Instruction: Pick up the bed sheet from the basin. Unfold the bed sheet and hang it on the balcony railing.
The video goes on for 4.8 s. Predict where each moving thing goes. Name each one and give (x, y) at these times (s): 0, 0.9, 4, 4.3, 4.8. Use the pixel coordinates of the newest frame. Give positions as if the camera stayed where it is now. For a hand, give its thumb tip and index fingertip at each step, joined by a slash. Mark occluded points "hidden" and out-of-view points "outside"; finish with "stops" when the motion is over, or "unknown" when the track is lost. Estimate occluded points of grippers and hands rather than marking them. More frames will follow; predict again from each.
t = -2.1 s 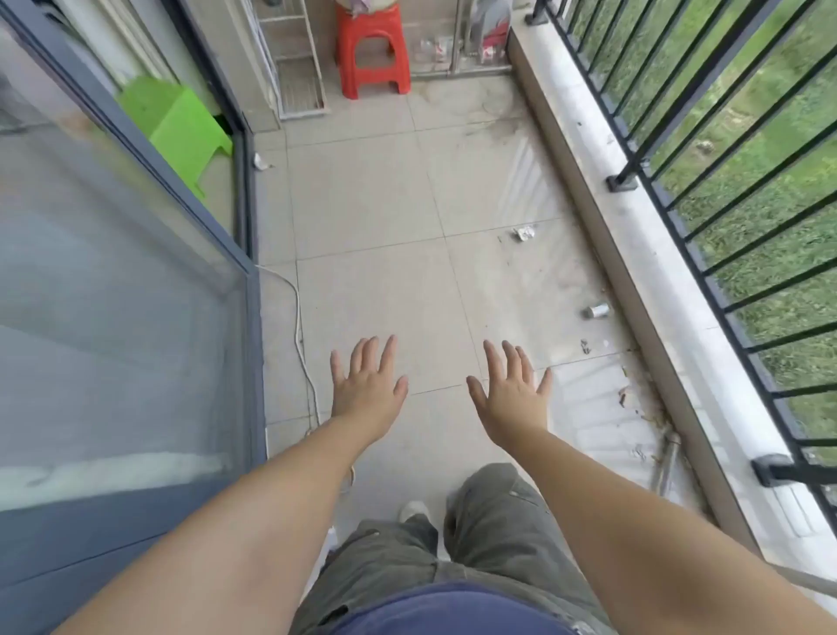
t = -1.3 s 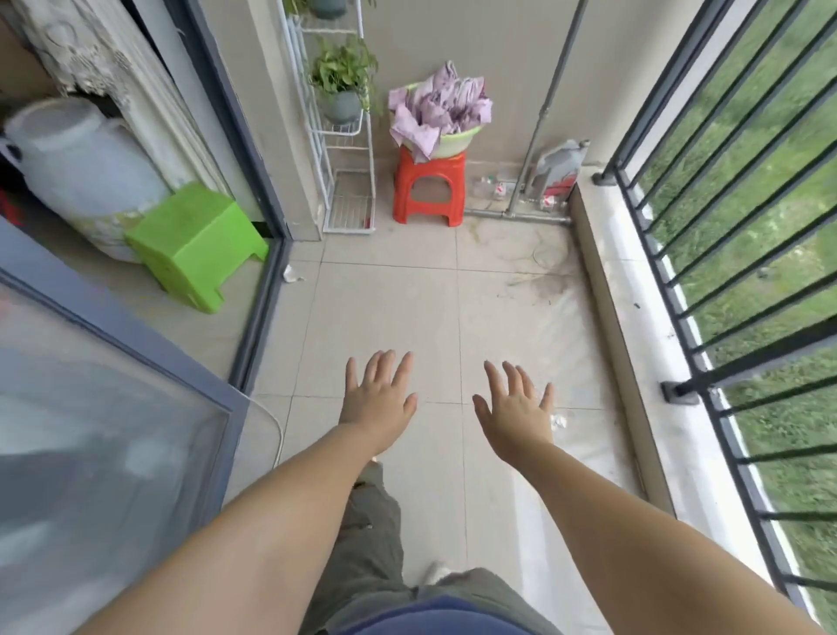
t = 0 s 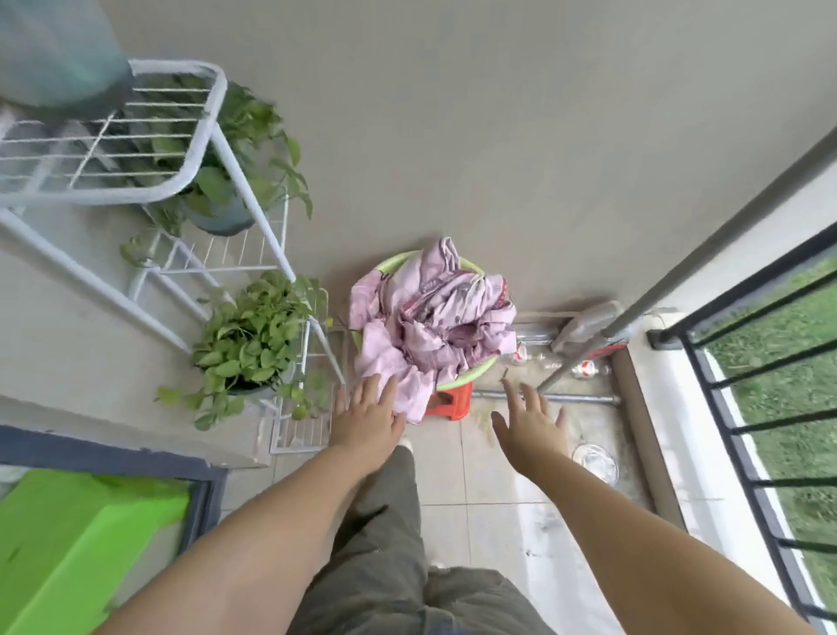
left hand: (401, 407)/(393, 369) (452, 314)/(429, 287) unknown
right hand: (497, 407)/(507, 376) (475, 298)/(476, 276) unknown

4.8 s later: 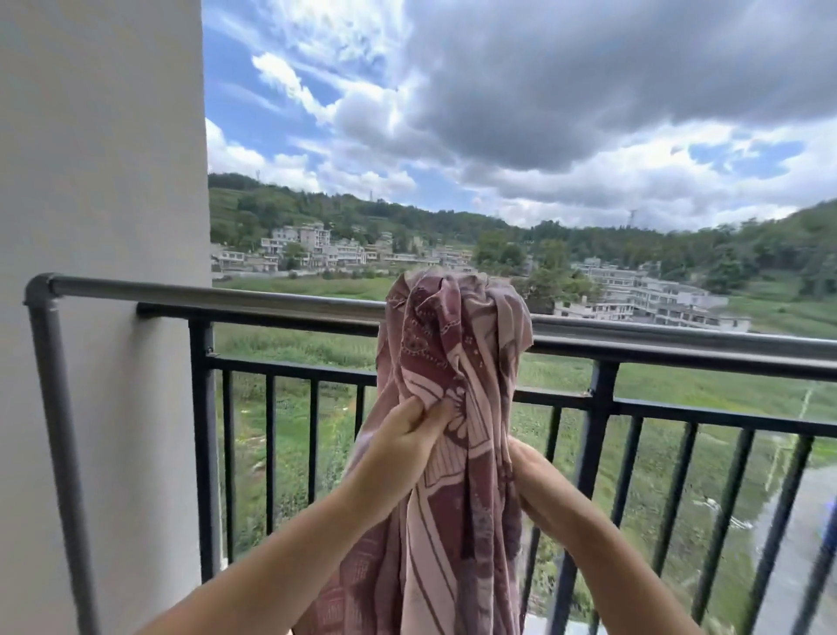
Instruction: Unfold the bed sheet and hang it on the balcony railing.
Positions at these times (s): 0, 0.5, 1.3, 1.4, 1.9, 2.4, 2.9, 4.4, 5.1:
pink patterned bed sheet: (445, 452) (534, 377) (609, 458) (593, 467) (427, 407) (336, 385) (237, 381) (328, 468) (542, 482)
left hand: (457, 406)/(472, 409) (283, 176)/(308, 167) (393, 363)/(398, 372) (408, 359)/(378, 373) (249, 196)/(259, 213) (174, 204)/(192, 210) (64, 217)/(86, 239) (190, 309)/(196, 274) (625, 353)/(614, 321)
right hand: (478, 430)/(456, 449) (808, 180)/(769, 176) (483, 340)/(469, 327) (474, 317)/(456, 302) (332, 267)/(300, 247) (268, 226)/(263, 234) (133, 278)/(133, 292) (252, 318)/(272, 285) (743, 399)/(740, 380)

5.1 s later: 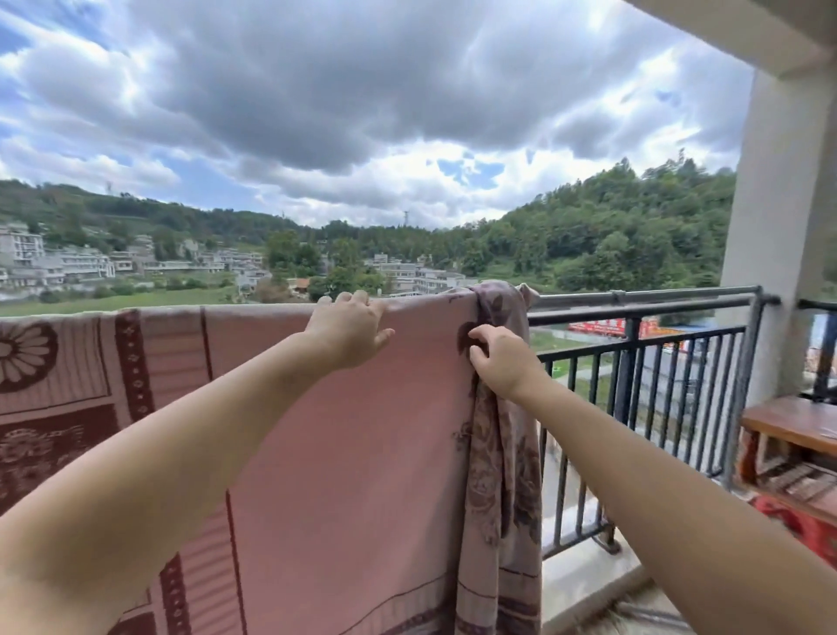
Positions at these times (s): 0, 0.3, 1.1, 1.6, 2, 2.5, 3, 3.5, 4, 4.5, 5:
pink patterned bed sheet: (340, 465) (405, 420) (506, 376) (537, 398) (570, 388) (614, 373) (640, 365) (672, 364) (697, 355) (713, 337) (697, 343)
left hand: (391, 328)/(380, 302) (476, 305)/(457, 292) (467, 286)/(429, 307) (593, 288)/(571, 282) (600, 274)/(577, 282) (567, 275)/(542, 286) (681, 284)/(662, 288) (668, 280)/(650, 289) (672, 277)/(648, 293) (736, 278)/(712, 282) (682, 269)/(691, 273)
right hand: (473, 347)/(471, 334) (551, 306)/(541, 307) unknown

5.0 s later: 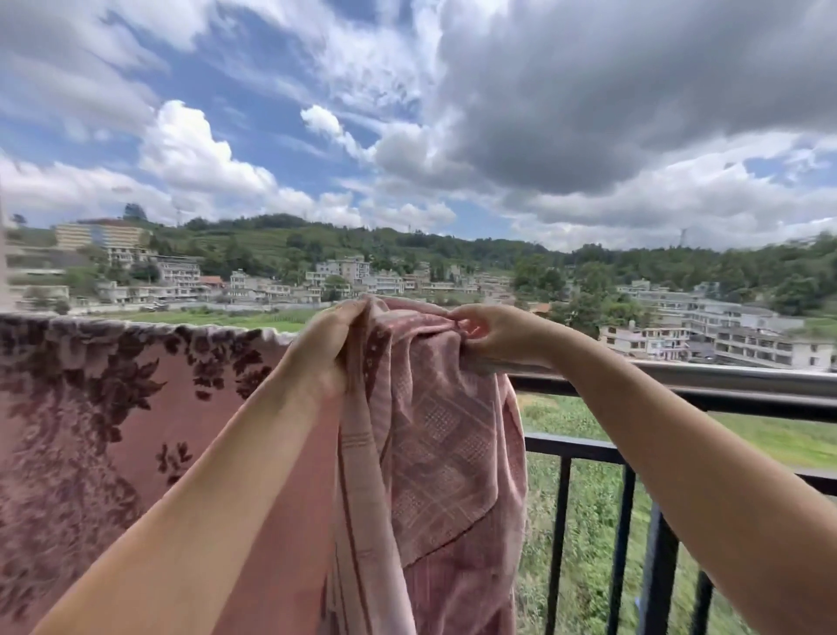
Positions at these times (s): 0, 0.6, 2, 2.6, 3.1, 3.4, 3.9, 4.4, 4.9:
pink patterned bed sheet: (281, 465) (313, 526) (658, 540) outside outside outside (727, 561) (413, 551) (421, 504)
left hand: (372, 299)/(391, 310) (510, 485)/(449, 444) (774, 283)/(787, 302) outside outside (735, 387)/(714, 355) (643, 390)/(616, 362) (388, 372)/(380, 337) (357, 357)/(329, 342)
right hand: (451, 348)/(434, 330) (462, 309)/(462, 335) (740, 330)/(714, 332) outside outside outside outside/(805, 365) (733, 433)/(696, 356) (580, 379)/(588, 358)

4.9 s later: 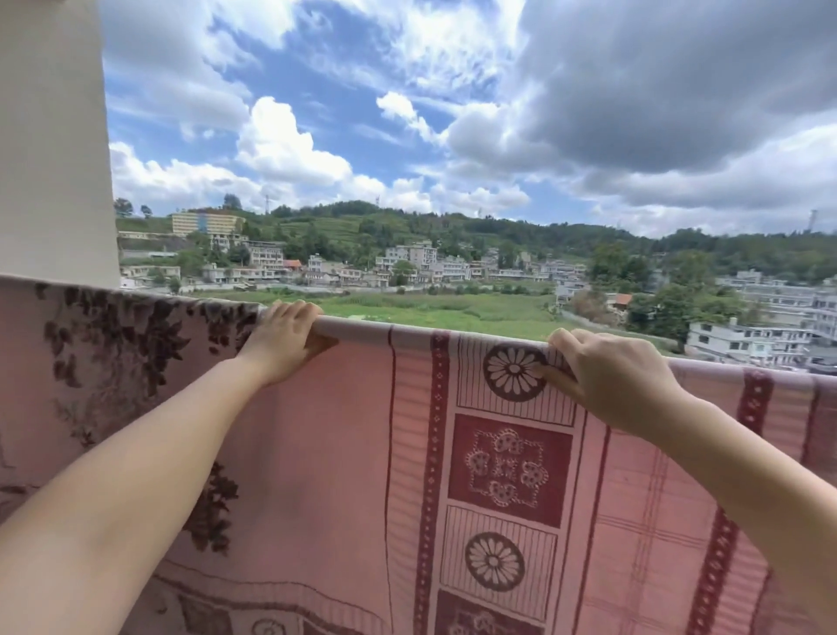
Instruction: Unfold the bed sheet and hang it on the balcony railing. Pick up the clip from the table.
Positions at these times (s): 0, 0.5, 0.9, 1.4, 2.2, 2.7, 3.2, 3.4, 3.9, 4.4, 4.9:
pink patterned bed sheet: (366, 471) (225, 461) (5, 427) outside outside outside outside outside outside stops
left hand: (335, 333)/(315, 319) (246, 343)/(260, 297) outside outside outside outside outside outside outside outside outside
right hand: (533, 366)/(553, 347) (277, 341)/(288, 305) outside/(7, 304) outside outside outside outside outside outside outside outside

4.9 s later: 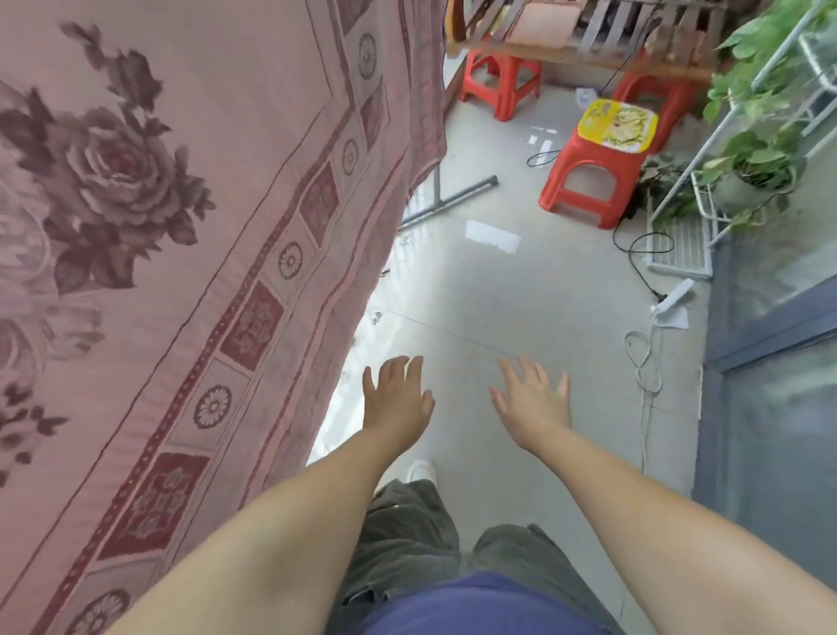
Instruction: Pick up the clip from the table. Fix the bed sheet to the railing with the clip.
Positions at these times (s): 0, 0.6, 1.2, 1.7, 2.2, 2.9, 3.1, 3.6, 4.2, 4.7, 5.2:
pink patterned bed sheet: (170, 262) (170, 262) (170, 262) (170, 262) (170, 262) (170, 262) (170, 262) (170, 262) outside outside outside
left hand: (425, 383)/(416, 349) (534, 141)/(529, 119) outside outside outside outside outside outside outside outside outside
right hand: (496, 382)/(502, 352) (599, 152)/(602, 141) outside outside outside outside outside outside outside outside outside

